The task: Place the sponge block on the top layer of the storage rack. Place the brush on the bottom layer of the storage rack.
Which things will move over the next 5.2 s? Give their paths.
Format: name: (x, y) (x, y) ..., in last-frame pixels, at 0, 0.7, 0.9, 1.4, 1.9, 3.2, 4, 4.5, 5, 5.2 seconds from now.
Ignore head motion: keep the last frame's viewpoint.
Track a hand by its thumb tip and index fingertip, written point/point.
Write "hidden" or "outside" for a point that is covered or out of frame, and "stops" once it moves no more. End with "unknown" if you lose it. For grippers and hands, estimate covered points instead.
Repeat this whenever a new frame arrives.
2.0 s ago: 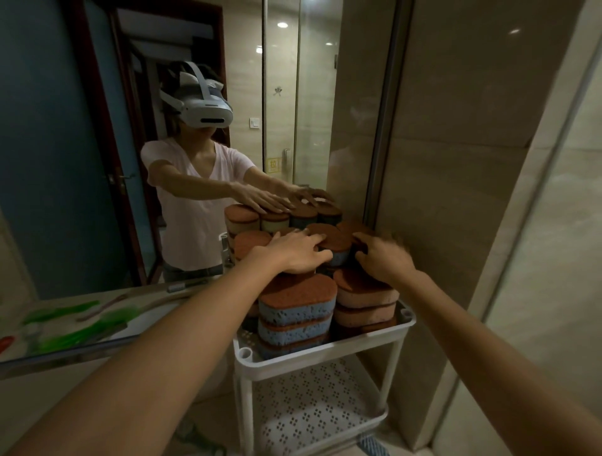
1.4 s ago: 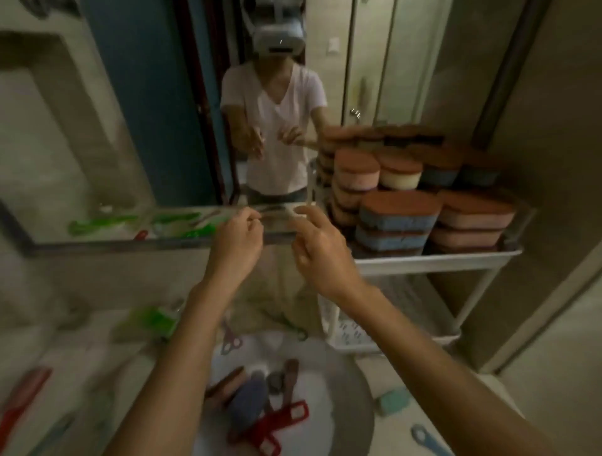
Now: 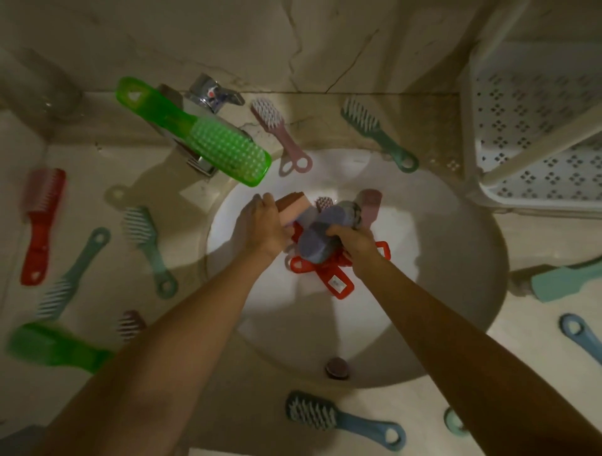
pink sponge block: (291, 207) (365, 211) (549, 112) hidden hidden hidden hidden hidden hidden hidden
blue sponge block: (325, 233) (471, 235) hidden hidden hidden hidden hidden hidden hidden hidden
dark blue brush: (343, 420) (343, 420) (343, 420) (343, 420) (343, 420) (343, 420) (343, 420) (343, 420) (343, 420) (364, 425)
mint green brush: (455, 421) (455, 421) (455, 421) (455, 421) (455, 421) (455, 421) (455, 421) (455, 421) (455, 421) (548, 435)
left hand: (290, 224)/(268, 200) (344, 201)/(343, 180) (427, 88)/(449, 56) unknown
right hand: (326, 231)/(334, 227) (444, 239)/(482, 195) outside unknown

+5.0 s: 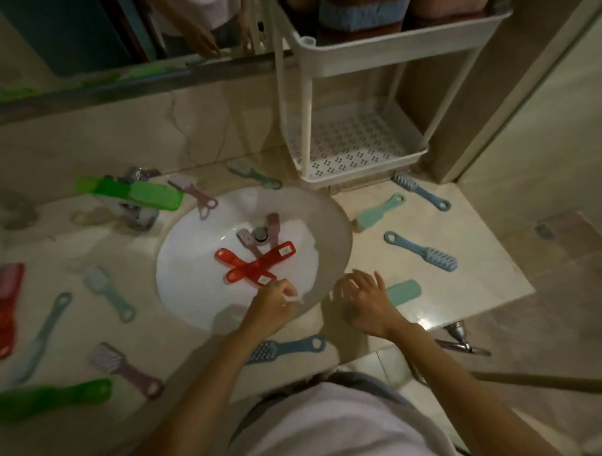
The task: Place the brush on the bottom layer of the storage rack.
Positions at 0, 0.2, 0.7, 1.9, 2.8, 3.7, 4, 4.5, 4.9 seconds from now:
dark blue brush: (285, 348) (296, 345) (280, 318) (321, 149) (295, 149) (290, 143) (291, 144) (290, 151) (290, 151)
mint green brush: (397, 294) (393, 297) (356, 285) (357, 145) (327, 149) (304, 142) (306, 140) (303, 149) (303, 149)
blue brush: (421, 251) (421, 251) (421, 251) (421, 251) (421, 251) (421, 251) (421, 251) (407, 243) (416, 253)
left hand: (294, 300)/(297, 290) (299, 352)/(301, 325) (302, 314)/(308, 300) (323, 155)/(326, 146) (322, 155)/(303, 135) (317, 142)/(299, 130) (330, 145)/(325, 133) (383, 226)/(375, 204) (367, 220)/(362, 216)
right hand: (347, 309)/(335, 279) (356, 306)/(346, 283) (352, 282)/(350, 275) (367, 150)/(353, 141) (341, 150)/(337, 153) (323, 142)/(315, 139) (356, 140)/(341, 130) (410, 242)/(411, 231) (418, 248)/(416, 247)

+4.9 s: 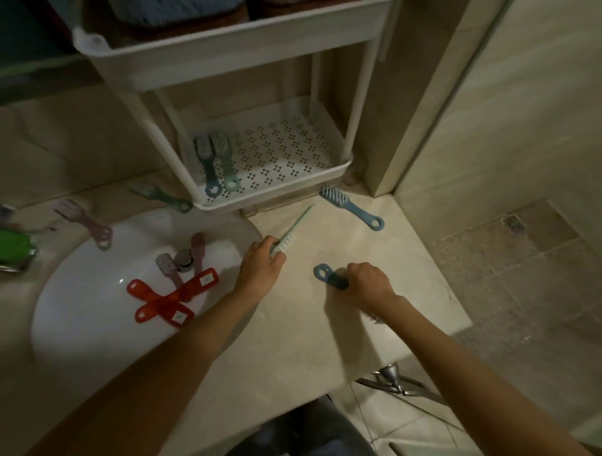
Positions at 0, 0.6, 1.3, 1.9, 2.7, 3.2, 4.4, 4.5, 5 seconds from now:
mint green brush: (291, 232) (251, 203) (253, 208) (251, 201) (250, 199) (251, 198) (268, 166) (263, 159) (256, 152)
blue brush: (342, 283) (317, 191) (267, 145) (246, 150) (241, 153) stops
left hand: (279, 250)/(278, 243) (218, 177)/(221, 188) (227, 154)/(225, 168) (225, 165)/(231, 172) (227, 165)/(235, 171) (224, 164)/(231, 173) (220, 145)/(212, 135) (231, 161)/(229, 142) (248, 182)/(242, 162)
right hand: (340, 280)/(341, 276) (316, 179)/(315, 182) (267, 151)/(260, 144) (246, 163)/(249, 164) (246, 168)/(246, 158) (244, 170)/(243, 163) (265, 158)/(264, 159) (264, 154)/(262, 157) (257, 151)/(255, 152)

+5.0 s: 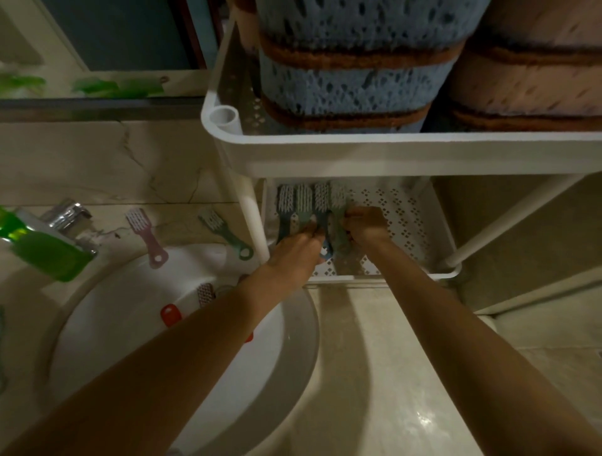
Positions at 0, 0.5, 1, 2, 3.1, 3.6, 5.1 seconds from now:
red brush: (245, 337) (245, 337) (245, 337) (197, 344) (179, 336) (281, 390) (334, 254)
red brush: (171, 315) (171, 315) (171, 315) (171, 315) (249, 331) (330, 347) (365, 227)
left hand: (323, 254)/(322, 228) (322, 254)/(323, 233) (326, 248)/(326, 210) (188, 375)/(197, 347) (228, 333)/(220, 301) (353, 336)/(358, 322) (324, 206)/(335, 213)
right hand: (343, 221)/(339, 219) (345, 207)/(345, 203) (358, 215)/(359, 209) (231, 355)/(217, 327) (267, 314)/(264, 321) (381, 272)/(365, 291) (370, 235)/(367, 237)

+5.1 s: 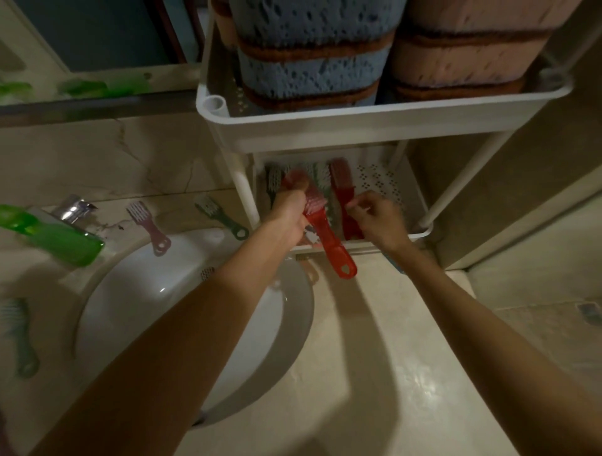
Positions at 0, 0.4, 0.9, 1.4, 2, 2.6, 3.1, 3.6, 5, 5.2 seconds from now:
red brush: (320, 224) (373, 198) (365, 196) stops
red brush: outside outside outside outside outside outside outside outside (400, 244) (401, 207)
bright green translucent brush: outside outside outside outside outside outside outside outside (310, 270) (323, 250)
left hand: (308, 181)/(318, 186) (336, 187)/(347, 191) (344, 191)/(339, 202) (320, 222)/(330, 221) (34, 394)/(49, 381) outside outside outside (338, 245)/(325, 226) (348, 228)/(331, 205)
right hand: (351, 205)/(349, 207) (375, 202)/(375, 208) (369, 199)/(380, 187) (363, 217)/(363, 205) (77, 367)/(67, 363) outside outside outside (404, 238)/(406, 237) (396, 207)/(404, 206)

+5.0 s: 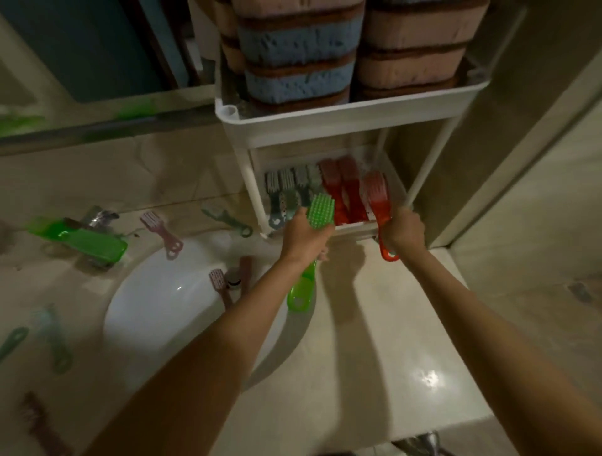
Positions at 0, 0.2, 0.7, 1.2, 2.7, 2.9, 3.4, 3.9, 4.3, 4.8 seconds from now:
red brush: (381, 214) (379, 186) (367, 172) (362, 165) stops
bright green translucent brush: (310, 252) (321, 233) (317, 221) (323, 220) (374, 167) (373, 168) (370, 170) (371, 171) (375, 182) (375, 182)
left hand: (332, 225)/(320, 212) (340, 212)/(324, 196) (331, 197)/(329, 198) (339, 193)/(339, 204) (330, 185)/(341, 209) (329, 185)/(340, 210) (332, 201)/(341, 210) (333, 211)/(342, 216) (321, 216)/(328, 214) (147, 318)/(155, 315)
right hand: (388, 218)/(390, 218) (379, 194)/(387, 193) (360, 180)/(376, 188) (348, 208)/(340, 190) (383, 196)/(387, 185) (378, 197)/(385, 188) (366, 189)/(373, 193) (376, 199)/(378, 196) (349, 214)/(356, 199) (202, 300)/(203, 303)

